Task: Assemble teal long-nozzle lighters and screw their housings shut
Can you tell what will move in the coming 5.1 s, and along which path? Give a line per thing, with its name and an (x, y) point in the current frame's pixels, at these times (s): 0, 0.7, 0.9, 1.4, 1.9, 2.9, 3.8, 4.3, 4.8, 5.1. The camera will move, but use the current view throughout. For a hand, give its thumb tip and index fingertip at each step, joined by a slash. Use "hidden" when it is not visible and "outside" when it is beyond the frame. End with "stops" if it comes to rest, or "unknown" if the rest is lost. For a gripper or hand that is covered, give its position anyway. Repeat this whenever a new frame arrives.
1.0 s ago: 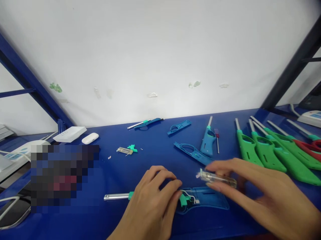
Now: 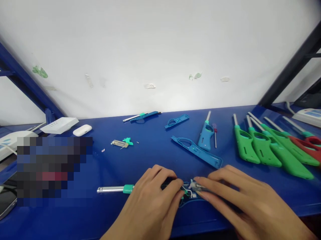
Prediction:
clear lighter fuel tank: (203, 188) (200, 191) (200, 191) (202, 191) (209, 194) (209, 191) (205, 184) stops
left hand: (176, 188)/(183, 195) (175, 189)/(182, 195) (176, 188)/(183, 193) (178, 190)/(185, 188) (180, 180)/(185, 185) (178, 177)/(186, 182) (178, 180)/(186, 186) stops
right hand: (209, 193)/(197, 185) (209, 196)/(195, 187) (211, 196)/(195, 187) (211, 193)/(195, 184) (206, 192)/(197, 186) (203, 190)/(197, 185) (204, 185)/(196, 178) stops

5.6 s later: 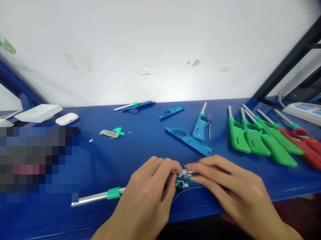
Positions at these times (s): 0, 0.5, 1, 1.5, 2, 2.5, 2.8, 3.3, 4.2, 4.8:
right hand: (199, 176)/(188, 170) (198, 177)/(187, 169) (199, 178)/(187, 169) (199, 178)/(186, 170) (197, 178)/(185, 169) (199, 178)/(186, 169) (203, 178)/(187, 170) stops

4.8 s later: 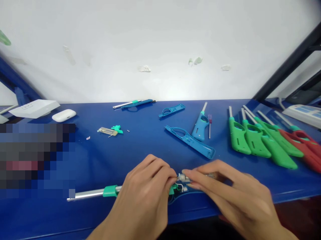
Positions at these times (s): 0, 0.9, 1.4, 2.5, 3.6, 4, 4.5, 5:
clear lighter fuel tank: (191, 178) (189, 179) (189, 180) (188, 180) (189, 183) (187, 183) stops
left hand: (168, 174)/(177, 184) (163, 179)/(178, 175) (164, 185)/(177, 181) (165, 184)/(177, 184) (165, 194)/(170, 180) (167, 187)/(171, 191) (166, 188)/(177, 188) (168, 189)/(179, 188)
right hand: (204, 181)/(185, 173) (197, 177)/(185, 175) (198, 179)/(186, 175) (195, 178)/(185, 174) (194, 185)/(184, 179) stops

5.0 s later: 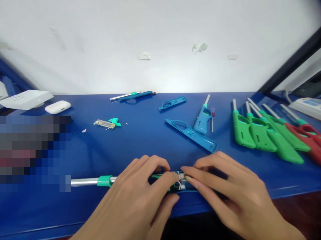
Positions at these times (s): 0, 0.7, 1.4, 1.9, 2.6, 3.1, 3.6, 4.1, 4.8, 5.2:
teal long-nozzle lighter body: (168, 187) (161, 180) (161, 179) (162, 181) (162, 182) (162, 182) (164, 185) (167, 187) (164, 183) (162, 182)
left hand: (168, 184)/(179, 182) (168, 184)/(180, 189) (167, 185)/(177, 190) (176, 188)/(182, 185) (161, 182)/(179, 183) (161, 185)/(180, 188) (171, 179)/(181, 186) (165, 189)/(181, 187) (148, 189)/(152, 170) (111, 187)/(132, 178)

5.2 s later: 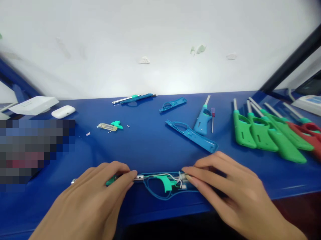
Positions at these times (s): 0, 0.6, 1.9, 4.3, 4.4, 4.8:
clear lighter fuel tank: (188, 177) (196, 178) (200, 176) hidden hidden hidden
long teal housing cover: (193, 137) (193, 137) (194, 138) (184, 180) stops
left hand: (114, 188)/(134, 179) (114, 189)/(140, 175) unknown
right hand: (195, 179)/(184, 173) (202, 175)/(185, 161) (218, 146)/(206, 135) (206, 187)/(193, 169) stops

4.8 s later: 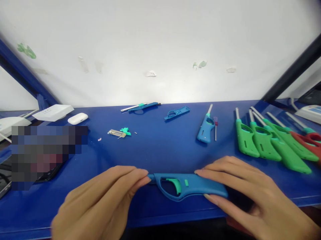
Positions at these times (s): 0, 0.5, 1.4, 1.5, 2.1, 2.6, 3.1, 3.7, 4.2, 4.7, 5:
long teal housing cover: (190, 185) (190, 186) (191, 186) (191, 186) (191, 185) (191, 186) (191, 185) (187, 174) (187, 184) (191, 181) (192, 182)
left hand: (124, 186)/(135, 174) (147, 183)/(161, 174) (141, 186)/(163, 174) (139, 186)/(163, 174) (134, 189)/(162, 173) (133, 191)/(162, 173) (143, 194)/(165, 178) (153, 184)/(163, 171) (142, 184)/(161, 178) (139, 182)/(162, 171) (145, 189)/(163, 170)
right hand: (210, 194)/(197, 175) (211, 193)/(198, 175) (209, 194)/(198, 176) (209, 193)/(198, 176) (223, 173)/(231, 187) (203, 159)/(223, 189) (194, 159)/(213, 184) (195, 177)/(193, 164) (198, 189)/(187, 174) (197, 189)/(195, 176) (201, 186)/(198, 173)

